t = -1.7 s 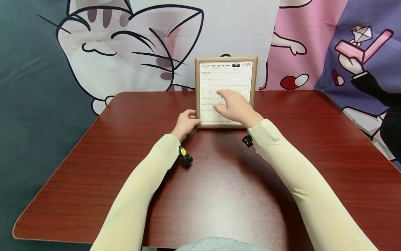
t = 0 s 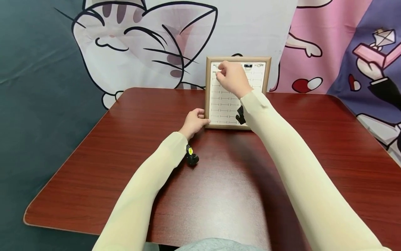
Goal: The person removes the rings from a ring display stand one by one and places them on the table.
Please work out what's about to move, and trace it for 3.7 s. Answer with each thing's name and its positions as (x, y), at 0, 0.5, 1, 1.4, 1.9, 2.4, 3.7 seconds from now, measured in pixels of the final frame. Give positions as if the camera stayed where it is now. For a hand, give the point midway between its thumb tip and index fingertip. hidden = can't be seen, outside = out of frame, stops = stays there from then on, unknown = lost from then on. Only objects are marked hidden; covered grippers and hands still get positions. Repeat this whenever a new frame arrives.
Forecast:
thin silver ring: (216, 66) (216, 66) (216, 66) (215, 66) (215, 67) hidden (263, 104)
right hand: (218, 69) (219, 64) (218, 64) (219, 64) (219, 63) (221, 64) (268, 105)

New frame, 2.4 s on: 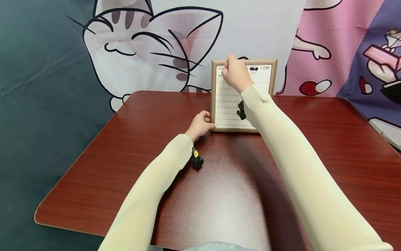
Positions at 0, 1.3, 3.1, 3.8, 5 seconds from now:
thin silver ring: hidden (269, 107) (285, 144) (286, 146) (287, 146)
right hand: (226, 67) (273, 108) (290, 146) (291, 148) (281, 132)

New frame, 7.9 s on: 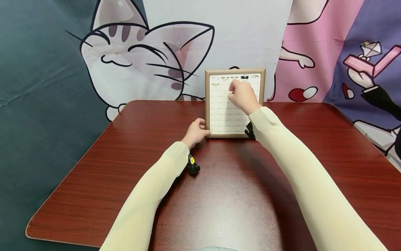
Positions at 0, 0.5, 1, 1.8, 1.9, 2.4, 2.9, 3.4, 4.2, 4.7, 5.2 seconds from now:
gold ring: (225, 78) (225, 78) (225, 78) (223, 78) (223, 78) hidden hidden hidden (224, 79) (225, 79) (234, 86)
right hand: (232, 92) (231, 85) (229, 80) (226, 78) (226, 78) (225, 78) (225, 78) (225, 78) (227, 78) (229, 78) (237, 84)

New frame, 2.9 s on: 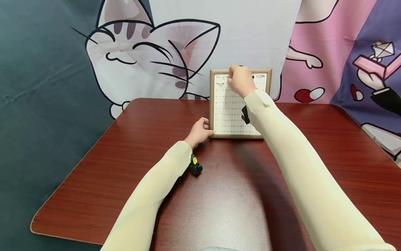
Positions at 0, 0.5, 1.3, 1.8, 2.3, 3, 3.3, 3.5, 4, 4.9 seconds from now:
gold ring: hidden hidden (229, 78) (230, 78) (240, 86) (254, 98) (261, 103) (267, 107) (278, 115) hidden
right hand: (230, 77) (230, 77) (232, 77) (234, 77) (243, 84) (258, 99) (265, 104) (272, 108) (283, 116) (292, 143)

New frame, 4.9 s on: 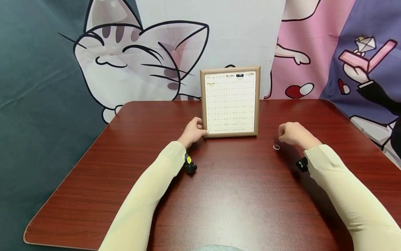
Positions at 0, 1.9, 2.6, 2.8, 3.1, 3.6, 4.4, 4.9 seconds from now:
right hand: (282, 139) (281, 135) (269, 119) (264, 115) (255, 108) (249, 100) (238, 85) (234, 77)

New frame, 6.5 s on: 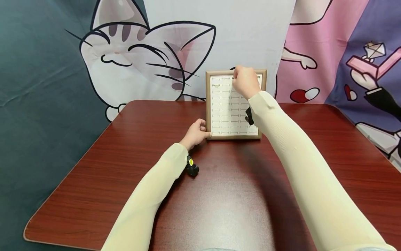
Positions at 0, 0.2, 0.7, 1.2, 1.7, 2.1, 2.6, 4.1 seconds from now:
patterned metal ring: (234, 79) hidden hidden hidden hidden (243, 84) (253, 107) hidden
right hand: (236, 78) (236, 78) (238, 78) (239, 78) (243, 78) (248, 86) (257, 107) unknown

